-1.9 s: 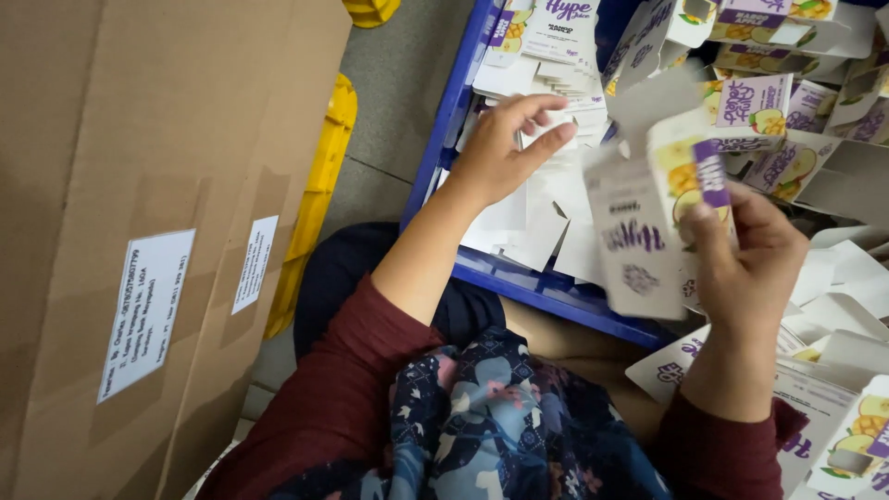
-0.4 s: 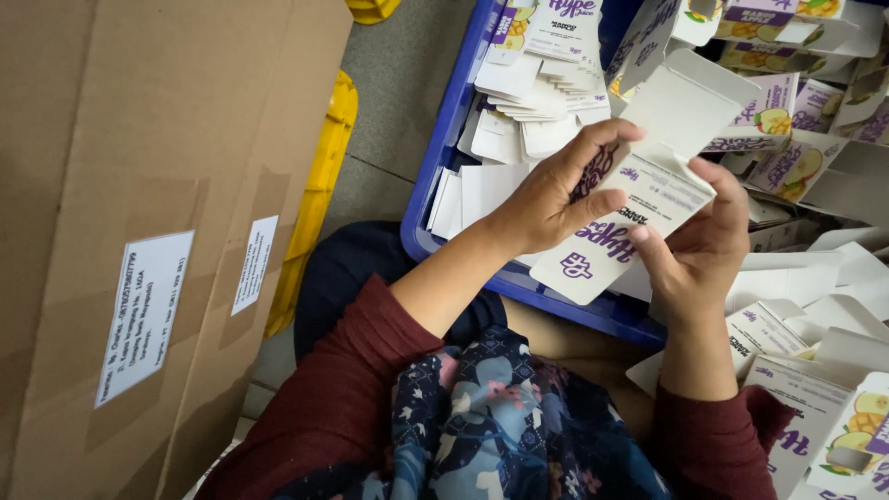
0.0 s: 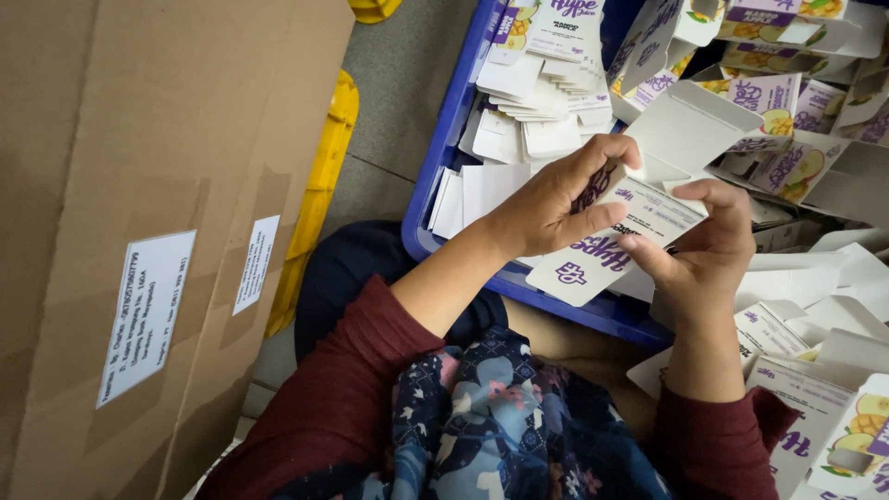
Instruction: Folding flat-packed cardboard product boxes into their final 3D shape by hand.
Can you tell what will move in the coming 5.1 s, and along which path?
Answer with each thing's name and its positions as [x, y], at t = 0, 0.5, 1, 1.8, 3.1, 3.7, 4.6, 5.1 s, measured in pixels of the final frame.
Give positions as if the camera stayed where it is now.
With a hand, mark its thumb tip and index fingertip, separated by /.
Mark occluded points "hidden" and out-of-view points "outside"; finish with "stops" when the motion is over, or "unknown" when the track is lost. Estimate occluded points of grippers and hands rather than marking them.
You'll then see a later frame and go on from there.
white and purple mango apple carton: [632, 215] [625, 230] [619, 234] [618, 237] [619, 237] [614, 243] [613, 230] [649, 224]
left hand: [626, 213]/[633, 167] [628, 233]/[646, 197] [628, 227]/[634, 156] [626, 237]/[665, 164] [629, 244]/[673, 194] [626, 241]/[670, 186] [625, 208]/[640, 183] [600, 217]/[655, 150]
right hand: [627, 241]/[687, 197] [742, 214]/[801, 148] [677, 230]/[696, 198] [682, 231]/[686, 200] [669, 215]/[684, 217] [660, 211]/[677, 215] [643, 224]/[687, 181] [694, 200]/[694, 188]

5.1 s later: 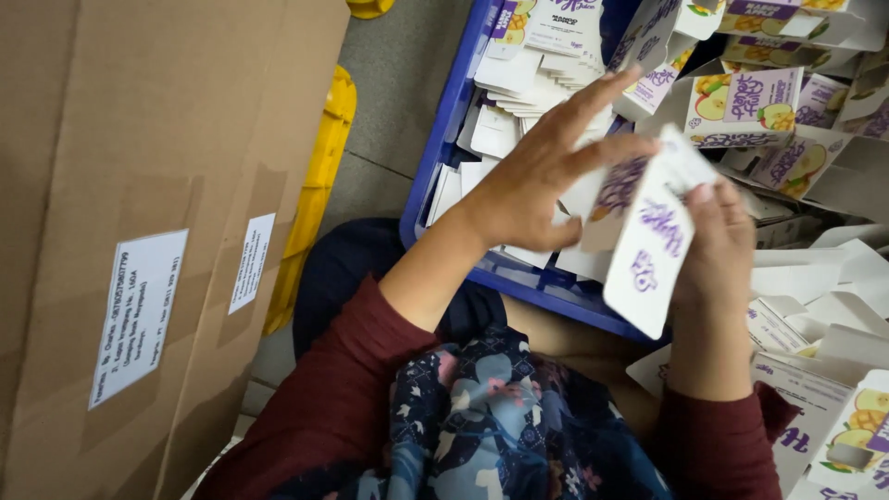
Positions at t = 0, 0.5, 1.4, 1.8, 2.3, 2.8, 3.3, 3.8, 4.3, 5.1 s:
white and purple mango apple carton: [650, 222] [530, 69] [607, 142] [605, 150] [626, 170] [632, 164] [629, 171] [592, 186] stops
white cardboard insert: hidden hidden hidden hidden [615, 273] [764, 209] [694, 209] [660, 220] [646, 218] [641, 214]
left hand: [600, 215]/[656, 147] [532, 93]/[527, 61] [560, 120]/[606, 150] [557, 128]/[603, 150] [575, 177]/[606, 179] [593, 218]/[593, 147] [600, 224]/[600, 137] [584, 136]/[593, 121] [587, 135]/[595, 132] [583, 135]/[584, 149]
right hand: [695, 199]/[695, 186] [517, 266]/[514, 217] [611, 188]/[613, 182] [621, 189]/[625, 181] [624, 186]/[644, 180] [752, 226]/[793, 194] [689, 229]/[716, 184] [698, 221]/[693, 197] [651, 233]/[654, 215] [632, 232]/[630, 216]

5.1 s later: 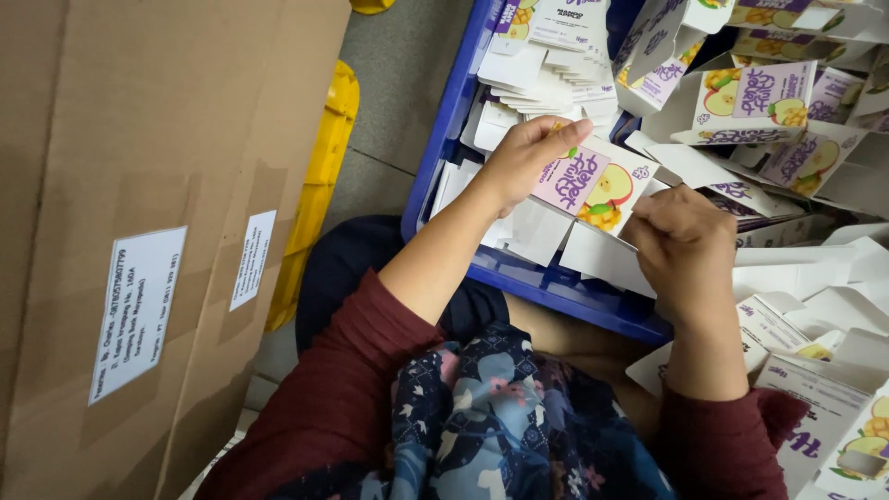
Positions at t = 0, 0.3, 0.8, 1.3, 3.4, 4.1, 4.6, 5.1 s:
white and purple mango apple carton: [594, 183] [599, 186] [655, 158] [675, 169] hidden hidden hidden hidden
white cardboard insert: [642, 208] [645, 204] [651, 196] [658, 188] hidden hidden hidden hidden
white and purple mango apple carton: [556, 18] [556, 18] [556, 18] [556, 18] [556, 18] [543, 31] outside [562, 125]
left hand: [581, 129]/[584, 143] [584, 133]/[584, 153] [578, 139]/[601, 107] [620, 211]/[644, 115] [523, 153]/[519, 110] [527, 155]/[506, 105] [525, 69]/[494, 8] [538, 141]/[612, 113]
right hand: [633, 226]/[630, 210] [644, 226]/[640, 211] [627, 221]/[659, 178] [617, 227]/[693, 156] unknown

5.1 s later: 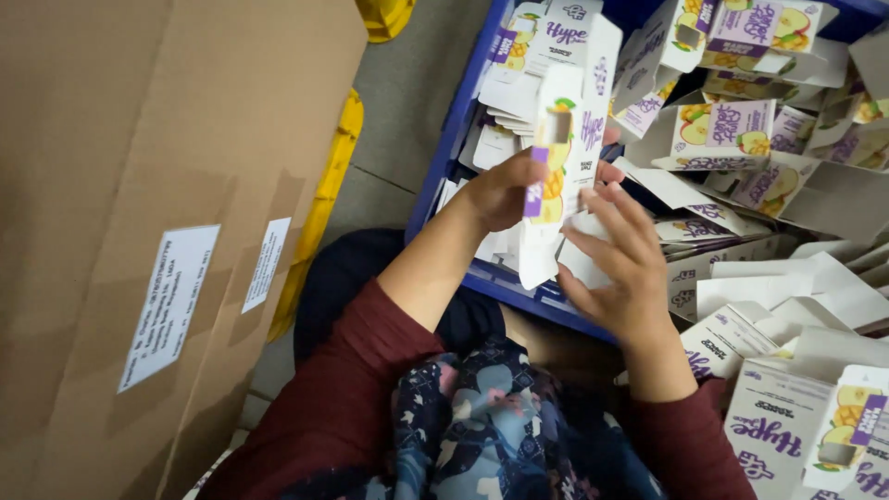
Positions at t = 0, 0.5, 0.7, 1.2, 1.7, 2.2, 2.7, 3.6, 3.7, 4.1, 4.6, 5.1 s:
white and purple mango apple carton: [569, 153] [610, 172] [611, 176] [615, 183] [586, 153] [633, 145] [646, 175] [615, 207] [613, 206] [629, 213] [612, 222] [596, 225]
left hand: [545, 166]/[611, 143] [600, 214]/[582, 166] [596, 203]/[584, 175] [572, 155]/[595, 163] [607, 205]/[599, 136] [606, 173]/[584, 83] [616, 204]/[627, 117] [614, 201]/[607, 175] [613, 198]/[606, 165] [609, 189]/[625, 147] [603, 225]/[623, 154] [591, 164]/[592, 175]
right hand: [558, 261]/[570, 224] [586, 229]/[637, 168] [605, 212]/[639, 172] [632, 196]/[706, 150] [621, 220]/[625, 169] [607, 209]/[630, 174] [633, 218]/[690, 165] [636, 209]/[638, 195] [642, 207]/[651, 170] [664, 212]/[674, 169] [625, 236]/[630, 203] [623, 237]/[621, 209]

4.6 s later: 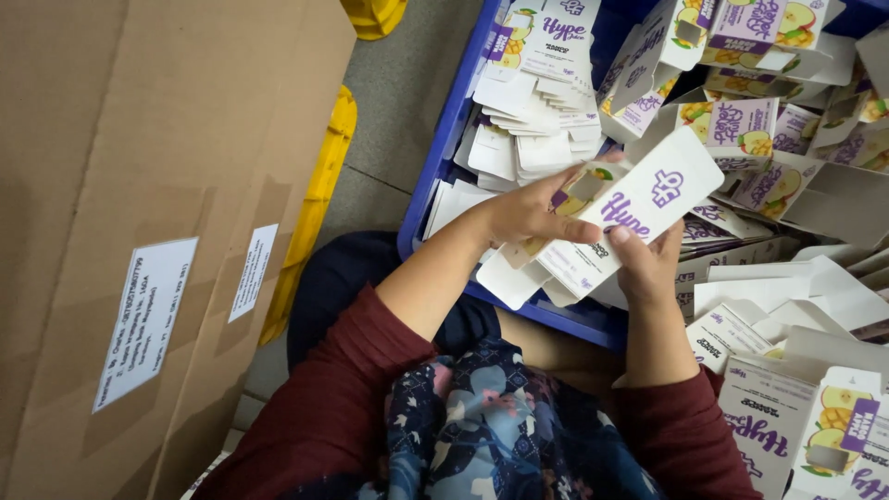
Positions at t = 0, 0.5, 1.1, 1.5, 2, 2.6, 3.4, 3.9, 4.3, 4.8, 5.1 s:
white and purple mango apple carton: [608, 219] [592, 223] [622, 143] [577, 154] [610, 193] [598, 216] [600, 225] [617, 201] [611, 202] stops
left hand: [599, 223]/[619, 149] [587, 161]/[588, 172] [613, 239]/[604, 118] [575, 151]/[574, 124] [619, 195]/[612, 119] [624, 223]/[619, 174] [622, 226]/[602, 179] [610, 253]/[623, 130] [590, 246]/[626, 146] [574, 244]/[618, 136] [576, 241]/[625, 139]
right hand: [622, 233]/[627, 199] [620, 233]/[618, 205] [687, 188]/[622, 175] [586, 320]/[580, 280] [627, 199]/[674, 141] [634, 205]/[643, 202] [658, 208]/[716, 148] [645, 204]/[697, 187] [621, 213]/[654, 166] [637, 214]/[653, 166] [641, 209]/[655, 165]

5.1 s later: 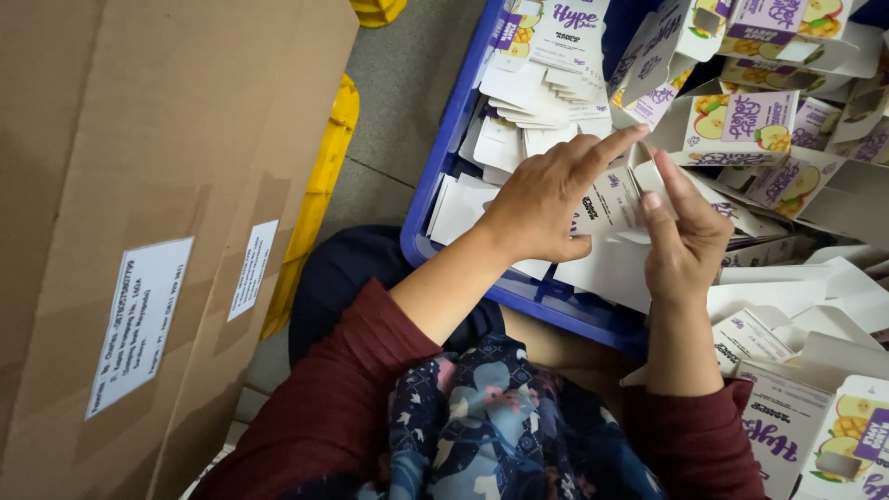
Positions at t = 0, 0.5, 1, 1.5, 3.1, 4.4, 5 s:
white cardboard insert: hidden hidden hidden hidden hidden [574, 150] [519, 84]
left hand: [580, 235]/[634, 131] [587, 243]/[634, 132] [596, 238]/[629, 124] [593, 233]/[624, 126] [529, 75]/[526, 79] [558, 198]/[568, 63] [538, 124]/[509, 42]
right hand: [648, 204]/[665, 158] [630, 196]/[645, 157] [610, 208]/[647, 166] [592, 208]/[653, 154] [770, 302]/[813, 226] [590, 132]/[589, 132] [558, 76]/[576, 46]

